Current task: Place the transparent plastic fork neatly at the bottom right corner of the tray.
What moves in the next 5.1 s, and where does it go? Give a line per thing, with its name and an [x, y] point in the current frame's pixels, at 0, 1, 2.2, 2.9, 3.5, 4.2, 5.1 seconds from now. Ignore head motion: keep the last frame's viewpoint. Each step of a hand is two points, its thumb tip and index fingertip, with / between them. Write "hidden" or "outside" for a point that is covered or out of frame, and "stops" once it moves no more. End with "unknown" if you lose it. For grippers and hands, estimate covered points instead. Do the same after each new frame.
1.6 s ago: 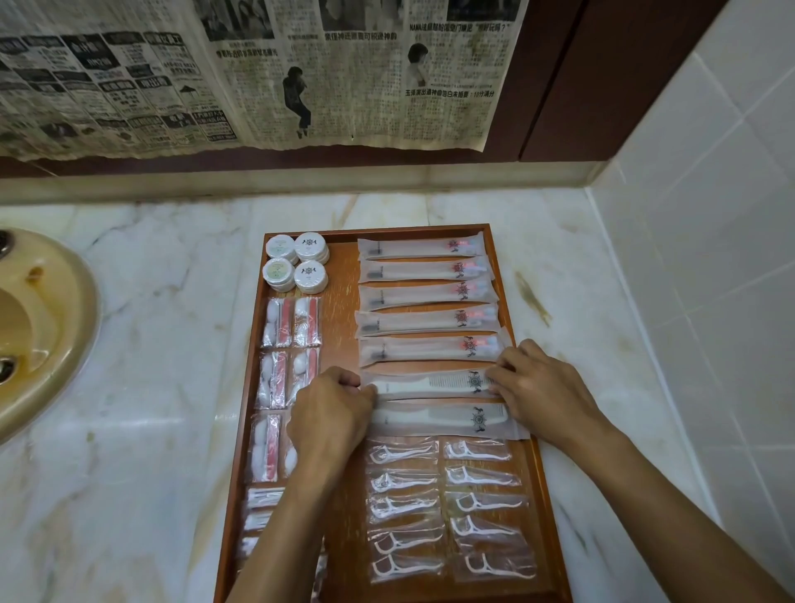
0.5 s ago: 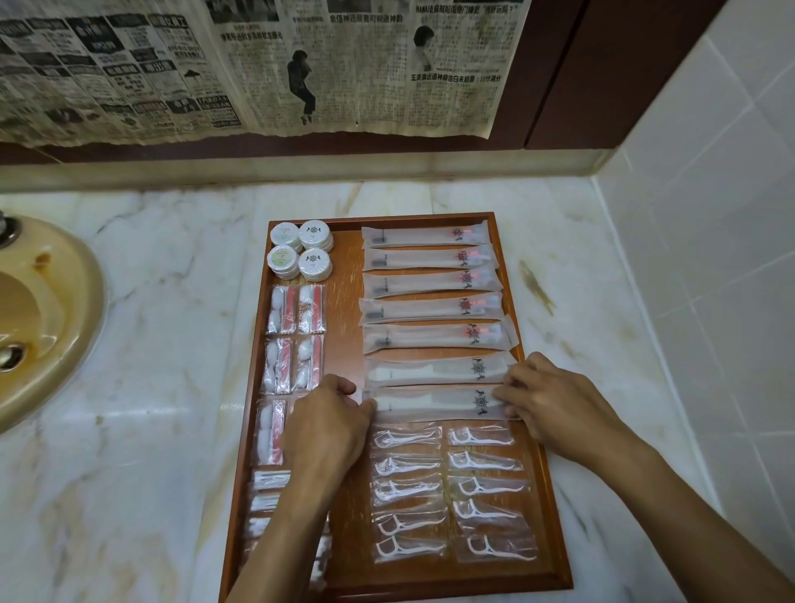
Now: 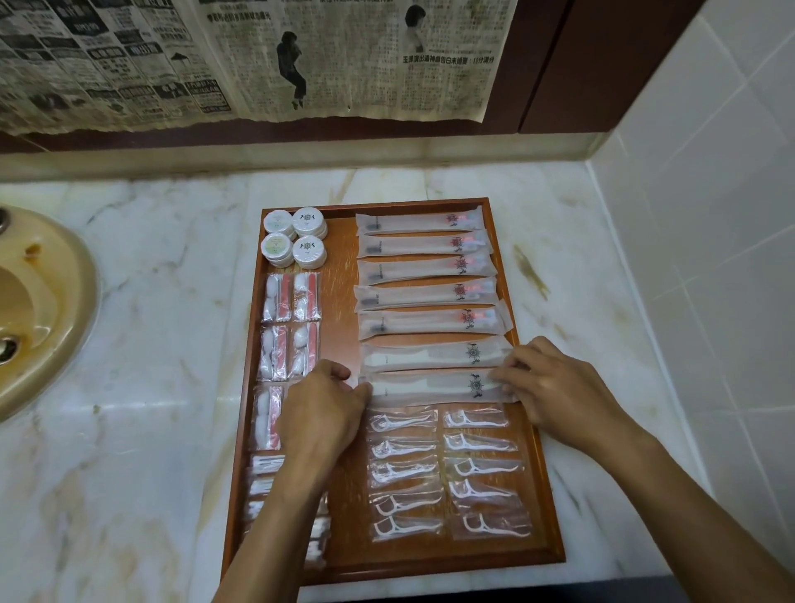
floss pick in clear wrapper: [492, 525] [492, 525] [492, 525] [492, 525] [492, 525] [492, 525] [480, 551]
left hand: [365, 373]/[343, 364] [344, 367]/[346, 377] [347, 394]/[352, 335] stops
right hand: [514, 406]/[497, 380] [486, 497]/[480, 485] [488, 506]/[479, 491] [480, 501]/[478, 492] [480, 467]/[462, 430] [479, 461]/[463, 429] [486, 531]/[483, 532]

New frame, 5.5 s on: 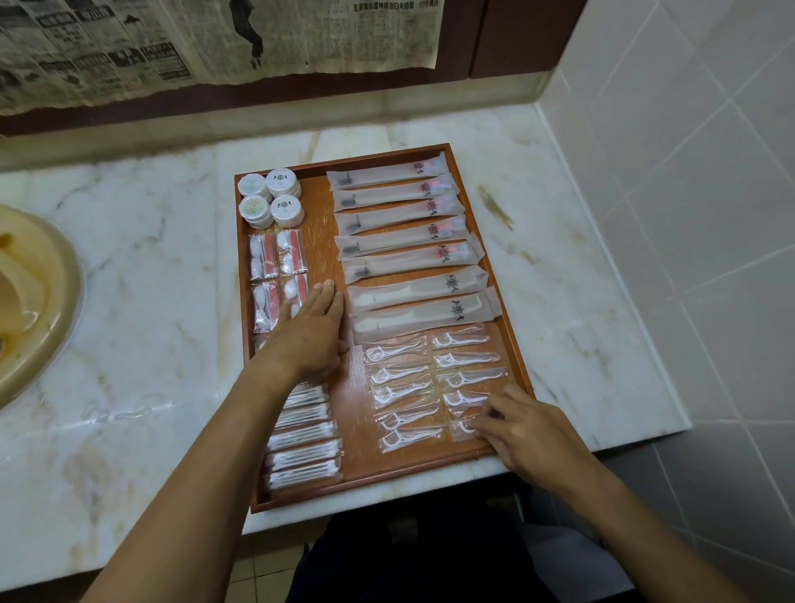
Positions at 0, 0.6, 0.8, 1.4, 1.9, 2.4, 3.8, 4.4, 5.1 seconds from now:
left hand: [341, 338]/[338, 282] [341, 336]/[338, 280] [340, 336]/[339, 280] [341, 336]/[338, 281] [342, 338]/[339, 282] [294, 292]/[296, 266] [248, 348]/[244, 318] stops
right hand: [481, 435]/[479, 434] [468, 417]/[465, 414] [433, 431]/[431, 426] [431, 453]/[422, 451] [430, 453]/[420, 450] [385, 417]/[387, 418] [346, 434]/[310, 405] [303, 481]/[291, 422] [297, 478]/[285, 417]

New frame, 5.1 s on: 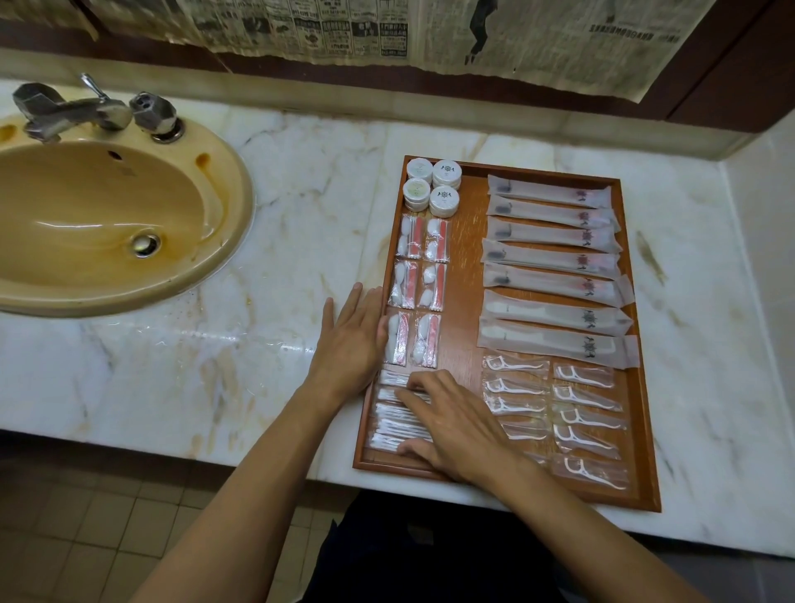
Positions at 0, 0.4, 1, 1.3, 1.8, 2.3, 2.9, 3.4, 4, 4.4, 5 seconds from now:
left hand: [384, 316]/[382, 288] [384, 316]/[381, 287] [384, 317]/[382, 288] [385, 317]/[382, 289] [387, 314]/[384, 287] [409, 303]/[394, 263] [406, 302]/[392, 264] [399, 291]/[389, 260] [407, 278]/[393, 243] stops
right hand: [398, 452]/[401, 392] [398, 449]/[404, 390] [413, 475]/[419, 395] [412, 458]/[417, 382] [410, 421]/[416, 362] [427, 339]/[428, 317] [423, 342]/[421, 316] [427, 323]/[433, 300] [439, 293]/[437, 272] [437, 293]/[432, 272] [440, 241]/[445, 224]

